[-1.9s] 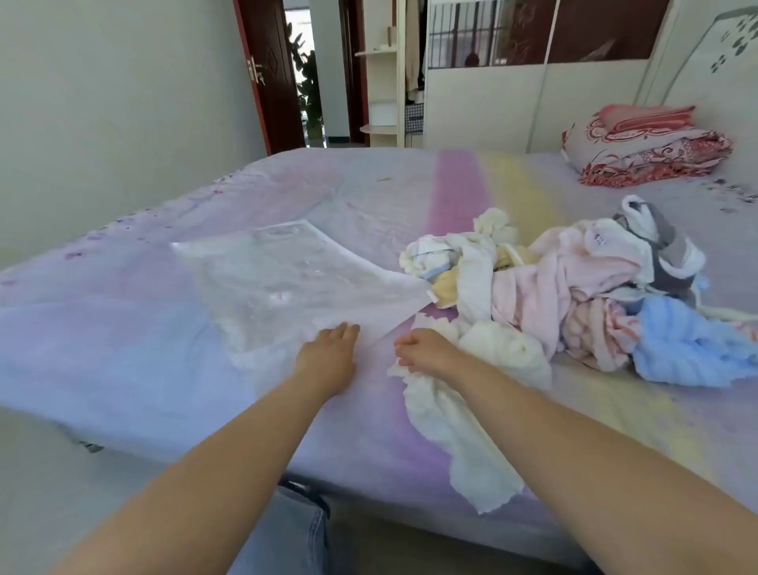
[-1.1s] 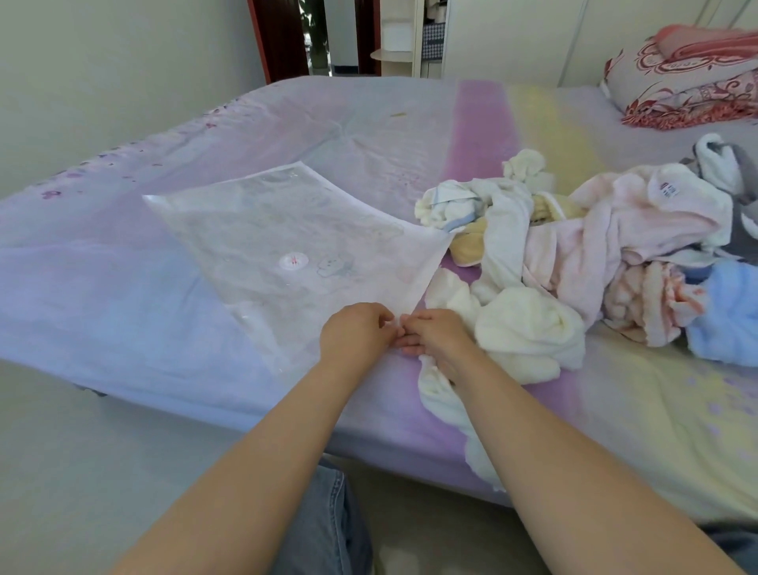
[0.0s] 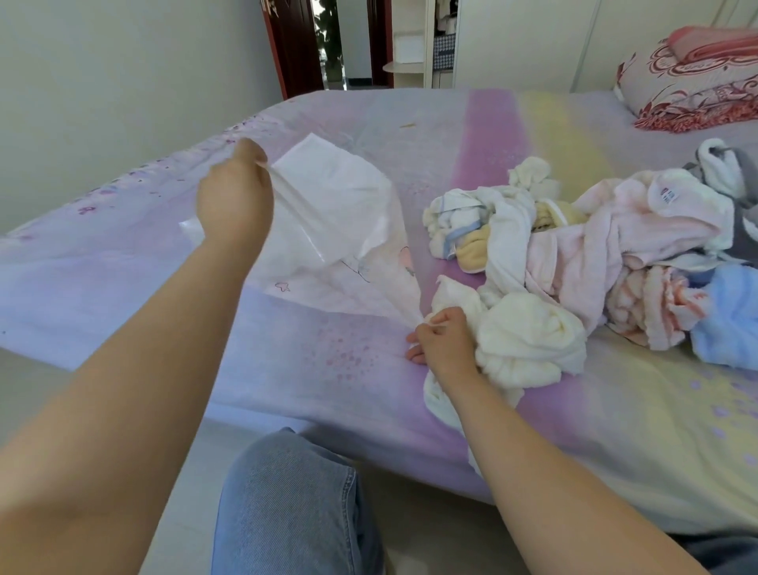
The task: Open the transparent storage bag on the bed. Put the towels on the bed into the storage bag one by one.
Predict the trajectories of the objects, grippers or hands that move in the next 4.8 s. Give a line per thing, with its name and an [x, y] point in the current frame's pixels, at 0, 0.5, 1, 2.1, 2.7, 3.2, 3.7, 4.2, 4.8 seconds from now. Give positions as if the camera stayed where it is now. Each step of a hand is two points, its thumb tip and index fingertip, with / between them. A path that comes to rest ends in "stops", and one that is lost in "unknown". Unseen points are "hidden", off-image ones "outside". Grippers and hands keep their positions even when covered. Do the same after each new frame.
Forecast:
transparent storage bag: [326, 231] [350, 263] [370, 297] [371, 285] [380, 307] [370, 298] [377, 298] [376, 300] [366, 296]
cream towel: [529, 339] [529, 339] [502, 350] [435, 346] [311, 276] stops
white scalloped towel: [443, 397] [443, 397] [443, 397] [443, 397] [443, 397] [519, 404] [505, 375] [537, 398] [409, 368]
left hand: [244, 173]/[255, 160] [326, 223]/[333, 225] [377, 254]/[392, 243] [369, 254]/[386, 246] [384, 270]/[397, 261] [361, 259]/[372, 245] [361, 259]/[375, 245] [362, 266]/[371, 253] [377, 266]/[385, 259]
right hand: [425, 328]/[428, 322] [451, 320]/[437, 324] [491, 335]/[517, 285] [450, 356]/[436, 343] [475, 360]/[505, 369] [514, 359]/[509, 332] [479, 344]/[476, 341] [525, 372]/[520, 357] [410, 362]/[438, 319]

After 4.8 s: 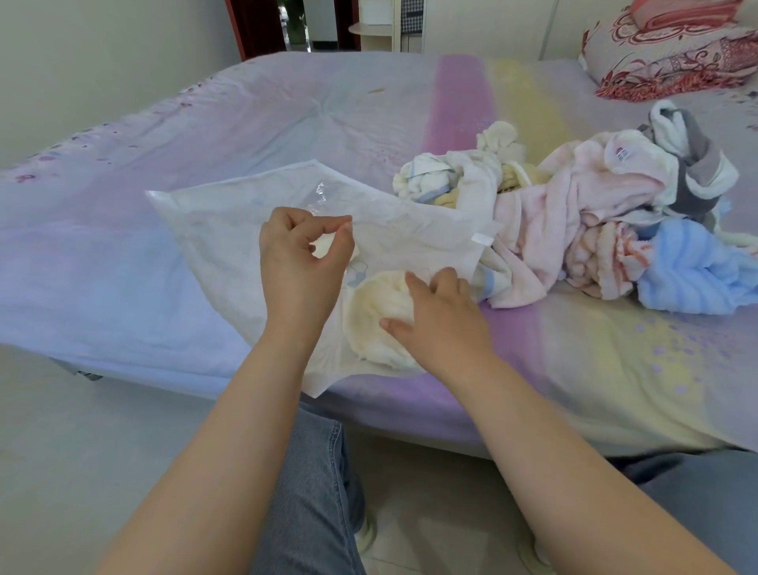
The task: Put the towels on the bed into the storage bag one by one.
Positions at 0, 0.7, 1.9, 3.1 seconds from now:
transparent storage bag: [338, 255] [324, 248] [311, 238] [273, 248]
white scalloped towel: [381, 318] [334, 245] [334, 245] hidden
white towel with blue trim: [471, 190] [471, 190] [423, 279] [413, 305]
left hand: [347, 222]/[355, 214] [307, 192]/[318, 185] [287, 198]/[292, 188] [355, 219]/[361, 226]
right hand: [383, 319]/[409, 277] [455, 250]/[446, 241] [418, 264]/[438, 235] [382, 329]/[397, 261]

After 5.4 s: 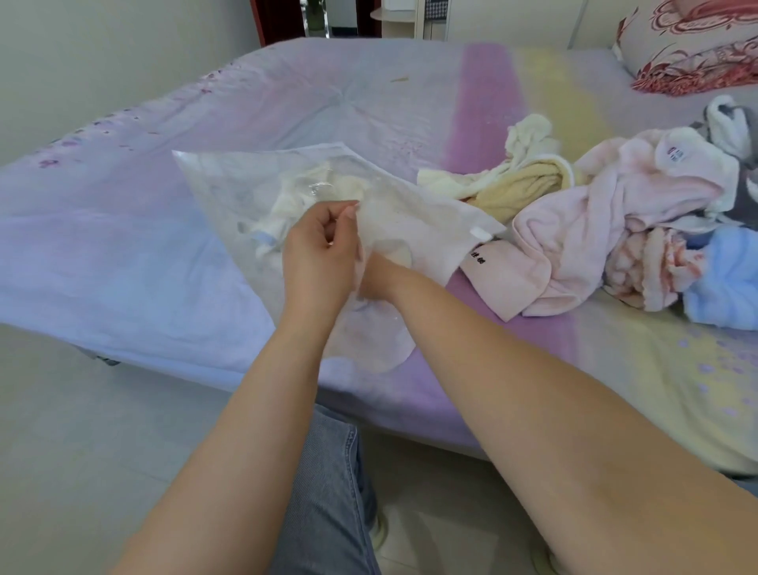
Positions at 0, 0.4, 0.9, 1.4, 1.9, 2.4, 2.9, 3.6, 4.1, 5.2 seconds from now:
transparent storage bag: [343, 207] [353, 232] [343, 225] [342, 230] [342, 233] [322, 233] [306, 229] [319, 236] [318, 241] [315, 210]
white towel with blue trim: [290, 213] [298, 227] stops
pink towel: [586, 219] [586, 219] [595, 220] [619, 254] [563, 286] [528, 332] [437, 337] [422, 331] [410, 309] [370, 283]
left hand: [345, 209]/[359, 212] [352, 208]/[360, 196] [402, 213]/[403, 195] [399, 209]/[401, 193] [401, 217]/[403, 199] [381, 212]/[385, 190] [360, 221]/[375, 197] [384, 260]/[380, 236] [378, 273]/[392, 250] [344, 212]/[355, 217]
right hand: [343, 279]/[339, 267] [462, 310]/[449, 295] [553, 261]/[577, 235] [507, 337]/[525, 287] [530, 283]/[538, 287] [495, 334]/[516, 300] [445, 320]/[429, 294] [416, 336]/[445, 285] [411, 317]/[400, 311] [359, 318]/[363, 328]

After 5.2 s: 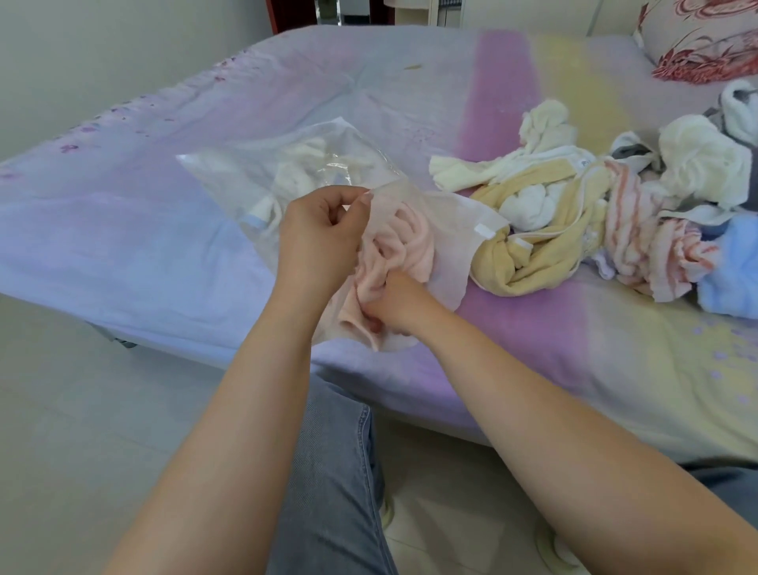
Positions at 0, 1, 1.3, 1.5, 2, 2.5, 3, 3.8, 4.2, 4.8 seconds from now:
transparent storage bag: [332, 190] [387, 221] [396, 228] [397, 225] [390, 230] [367, 211] [355, 210] [345, 214] [352, 223] [354, 219]
pink towel: [385, 261] [366, 189] stops
yellow towel: [533, 237] [527, 247] [523, 304] [504, 288] [447, 317] [431, 319] [441, 329] [423, 292] [412, 283] [309, 218]
left hand: [360, 192]/[370, 198] [394, 192]/[402, 194] [398, 202]/[406, 207] [399, 202]/[407, 211] [387, 207]/[394, 209] [393, 212]/[399, 213] [394, 210]/[401, 205] [390, 226]/[394, 212] [395, 229]/[407, 214] [350, 210]/[361, 204]
right hand: [371, 300]/[375, 310] [510, 297]/[508, 287] [521, 338]/[518, 309] [496, 320]/[509, 299] [446, 352]/[449, 336] [444, 327]/[421, 305] [463, 295]/[450, 287] [499, 295]/[490, 294] [437, 279]/[436, 293] [338, 257]/[327, 269]

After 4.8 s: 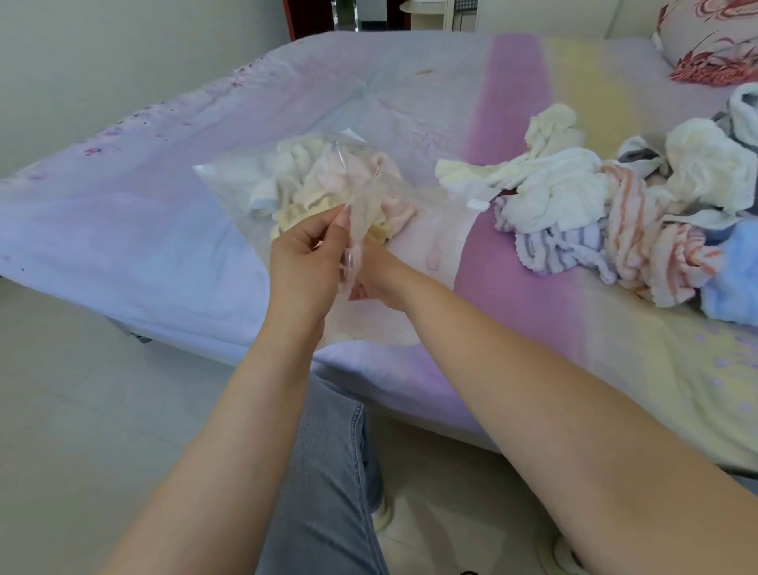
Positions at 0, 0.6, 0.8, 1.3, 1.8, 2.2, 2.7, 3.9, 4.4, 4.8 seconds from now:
transparent storage bag: [349, 219] [382, 218] [379, 216] [372, 225] [344, 242] [334, 227] [359, 230] [374, 230] [356, 231] [343, 244]
yellow towel: [314, 219] [323, 236] stops
purple striped towel: [557, 249] [557, 249] [565, 240] [547, 269] [521, 307] [514, 295] [523, 269] [505, 346] [407, 298] [387, 322]
left hand: [345, 211]/[357, 205] [413, 219]/[416, 211] [424, 216]/[425, 207] [418, 223]/[421, 212] [406, 237]/[417, 224] [375, 215]/[385, 203] [363, 207]/[376, 200] [401, 246]/[391, 217] [347, 274]/[358, 230] [338, 323]/[251, 307]
right hand: [337, 257]/[327, 268] [518, 265]/[513, 252] [543, 265]/[539, 277] [505, 324]/[509, 325] [516, 320]/[522, 289] [530, 276]/[514, 251] [548, 217]/[548, 233] [503, 327]/[503, 331] [407, 291]/[412, 257] [373, 343]/[381, 295]

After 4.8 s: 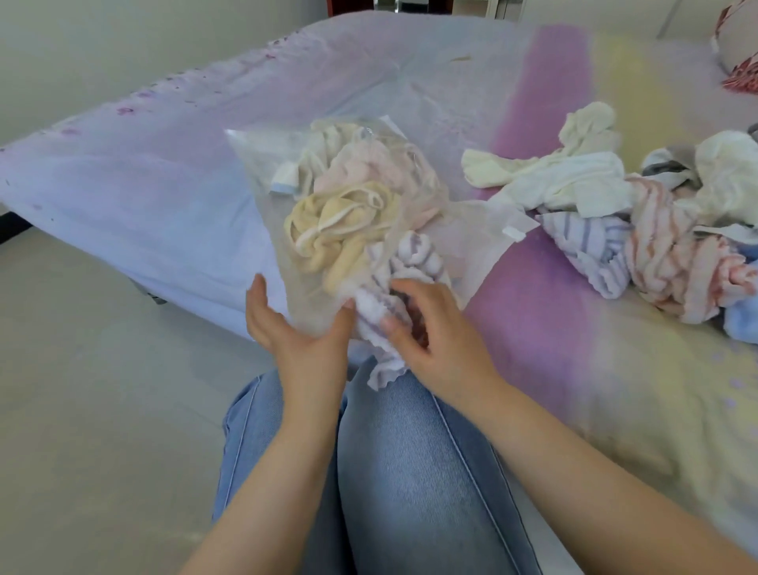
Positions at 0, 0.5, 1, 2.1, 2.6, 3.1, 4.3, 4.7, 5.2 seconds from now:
transparent storage bag: [361, 219] [357, 225] [346, 206] [407, 217] [441, 216] [412, 218] [418, 216] [416, 223] [413, 221]
purple striped towel: [397, 296] [381, 273] [333, 188] [479, 239] [479, 239] [479, 239] [479, 239] hidden hidden
purple striped towel: [590, 247] [590, 247] [590, 247] [590, 247] [591, 244] [524, 303] [496, 337] [438, 238] [367, 211]
left hand: [348, 298]/[264, 273] [351, 298]/[353, 290] [314, 266]/[337, 315] [346, 224]/[394, 155] [413, 228]/[455, 146] [408, 244]/[452, 169] [406, 257]/[456, 183] [408, 267]/[449, 182] [406, 283]/[446, 208]
right hand: [381, 321]/[394, 275] [387, 254]/[398, 242] [341, 226]/[355, 235] [538, 272]/[528, 214] [591, 273]/[594, 271] [501, 342]/[488, 323] [495, 316]/[505, 273] [397, 298]/[389, 266] [392, 255]/[383, 247]

